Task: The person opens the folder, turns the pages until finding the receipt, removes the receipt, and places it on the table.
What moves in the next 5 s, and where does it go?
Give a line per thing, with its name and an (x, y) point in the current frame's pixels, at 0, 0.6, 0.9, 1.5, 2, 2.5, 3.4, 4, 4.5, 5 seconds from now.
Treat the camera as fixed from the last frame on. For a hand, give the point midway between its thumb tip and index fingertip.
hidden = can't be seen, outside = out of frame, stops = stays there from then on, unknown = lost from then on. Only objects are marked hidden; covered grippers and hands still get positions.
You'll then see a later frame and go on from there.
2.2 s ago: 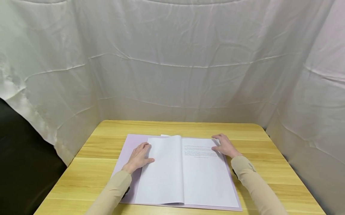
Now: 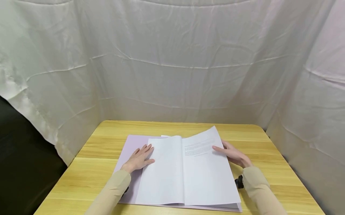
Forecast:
white printed page: (208, 167) (206, 166) (205, 165) (199, 164) (193, 164) (184, 163) (174, 164) (167, 167) (163, 168) (163, 169)
left hand: (154, 154) (154, 153) (155, 152) (159, 151) (164, 146) (168, 141) (164, 144) (154, 147) (153, 151) (153, 154)
right hand: (213, 144) (215, 141) (217, 138) (207, 137) (199, 140) (194, 141) (197, 142) (202, 152) (205, 153) (209, 150)

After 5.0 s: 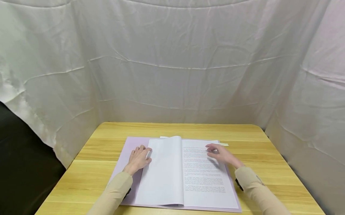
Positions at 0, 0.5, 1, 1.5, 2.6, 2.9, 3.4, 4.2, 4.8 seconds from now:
right hand: (207, 150) (212, 145) (213, 142) (213, 142) (215, 138) (216, 138) (216, 139) (214, 141) (212, 140)

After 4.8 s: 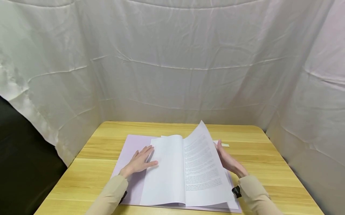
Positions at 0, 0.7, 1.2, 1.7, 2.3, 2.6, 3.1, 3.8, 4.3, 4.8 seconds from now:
white printed page: (204, 167) (198, 167) (190, 167) (178, 167) (170, 166) (167, 166) (163, 169) stops
white printed page: (229, 180) (229, 180) (229, 180) (229, 180) (229, 180) (229, 180) (229, 180) (229, 180) (229, 180) (207, 169)
left hand: (156, 154) (160, 150) (163, 147) (165, 146) (166, 151) (159, 150) (154, 152) stops
right hand: (213, 140) (202, 142) (195, 143) (192, 145) (195, 149) (198, 153) (203, 157) (209, 148) (211, 144) (215, 140)

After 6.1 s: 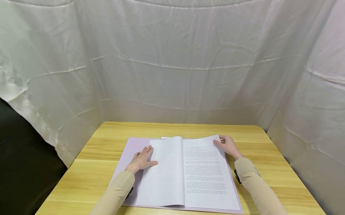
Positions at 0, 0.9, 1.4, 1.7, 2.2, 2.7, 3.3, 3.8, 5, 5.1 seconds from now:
white printed page: (208, 171) (208, 169) (207, 168) (205, 167) (200, 166) (195, 167) (184, 167) (174, 166) (168, 168) (167, 168)
right hand: (215, 140) (212, 148) (214, 143) (213, 141) (209, 141) (202, 142) (196, 146) (198, 147) (204, 156) (204, 157)

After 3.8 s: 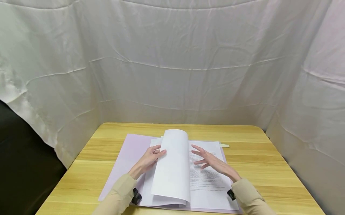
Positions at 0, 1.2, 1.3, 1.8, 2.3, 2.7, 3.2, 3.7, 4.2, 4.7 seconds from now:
white printed page: (173, 166) (167, 169) (166, 169) (163, 171) stops
left hand: (167, 149) (158, 150) (156, 150) (153, 151) (153, 153) stops
right hand: (197, 148) (203, 156) (203, 157) (204, 161) (205, 160) (208, 150) (211, 146) (214, 141) (216, 142) (219, 144)

